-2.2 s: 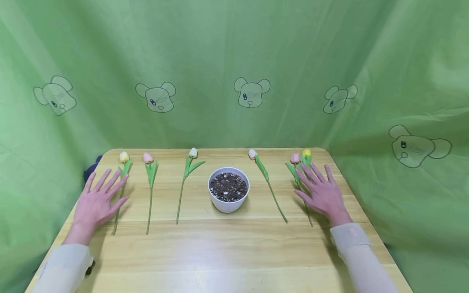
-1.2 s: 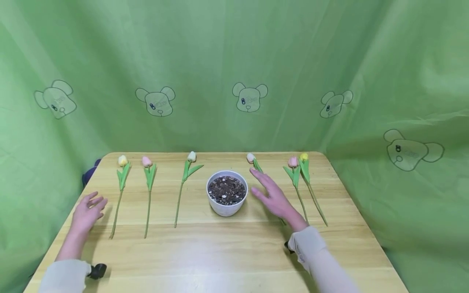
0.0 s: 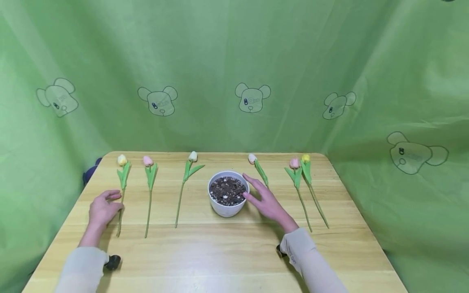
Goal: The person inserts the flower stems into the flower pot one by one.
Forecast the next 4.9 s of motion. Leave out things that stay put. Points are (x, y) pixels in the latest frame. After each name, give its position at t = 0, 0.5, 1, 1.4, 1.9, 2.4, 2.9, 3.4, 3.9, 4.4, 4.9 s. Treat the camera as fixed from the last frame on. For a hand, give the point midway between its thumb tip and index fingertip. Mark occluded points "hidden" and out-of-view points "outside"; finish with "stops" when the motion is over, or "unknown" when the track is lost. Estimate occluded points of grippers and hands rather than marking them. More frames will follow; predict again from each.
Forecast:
cream yellow tulip: (123, 195) (125, 195) (129, 196) (128, 196) (135, 195) (137, 198) (138, 195) (143, 186) (161, 173) (181, 155) (206, 142)
left hand: (134, 198) (136, 197) (138, 199) (138, 199) (143, 198) (148, 201) (151, 199) (156, 192) (175, 182) (198, 168) (223, 156)

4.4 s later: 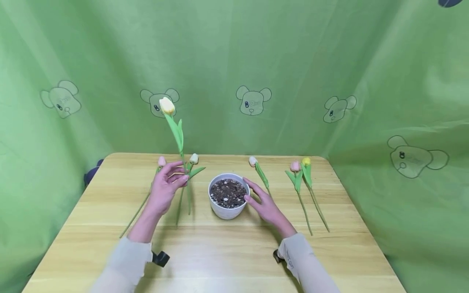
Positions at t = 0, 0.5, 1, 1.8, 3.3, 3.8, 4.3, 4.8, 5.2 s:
cream yellow tulip: (182, 157) (207, 143) (223, 141) (236, 147) (242, 157) (243, 159) (247, 161) (241, 157) (239, 159)
left hand: (199, 169) (224, 158) (238, 155) (249, 157) (253, 168) (254, 171) (255, 175) (252, 172) (252, 172)

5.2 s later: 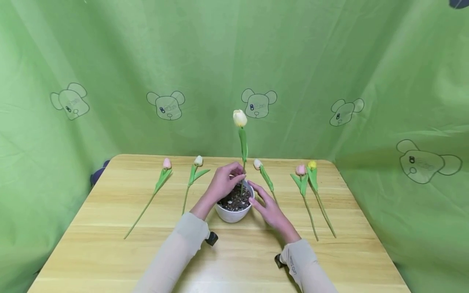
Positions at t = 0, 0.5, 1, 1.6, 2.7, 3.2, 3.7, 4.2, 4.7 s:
left hand: (257, 175) (257, 178) (257, 178) (256, 177) (254, 174) (254, 174) (250, 173) (234, 168) (193, 176)

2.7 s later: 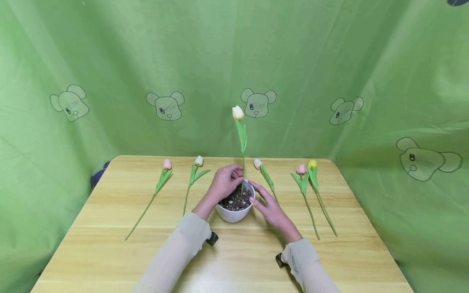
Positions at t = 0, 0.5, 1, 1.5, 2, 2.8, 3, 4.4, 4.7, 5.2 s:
left hand: (255, 174) (254, 174) (250, 173) (235, 168) (193, 177) (159, 199) (162, 201) (164, 205) (166, 209) (169, 208)

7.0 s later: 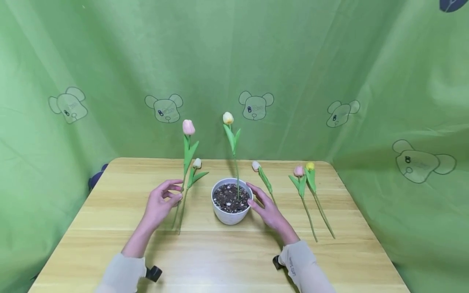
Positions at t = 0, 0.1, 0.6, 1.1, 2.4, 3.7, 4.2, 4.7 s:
pink tulip: (185, 177) (188, 175) (203, 158) (217, 147) (231, 156) (235, 163) (229, 159) (228, 161)
left hand: (195, 187) (198, 186) (214, 172) (230, 163) (242, 164) (244, 174) (242, 170) (241, 169)

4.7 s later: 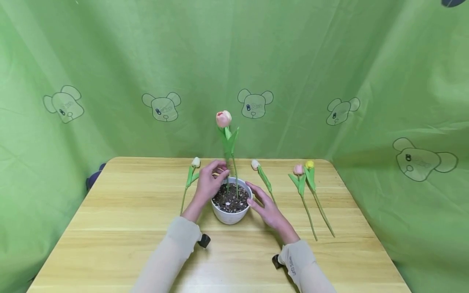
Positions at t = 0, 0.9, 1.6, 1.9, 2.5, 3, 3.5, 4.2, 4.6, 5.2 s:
pink tulip: (227, 160) (229, 161) (232, 161) (231, 161) (238, 160) stops
left hand: (240, 169) (242, 172) (242, 174) (242, 172) (242, 171) (236, 170) (212, 176) (194, 198) stops

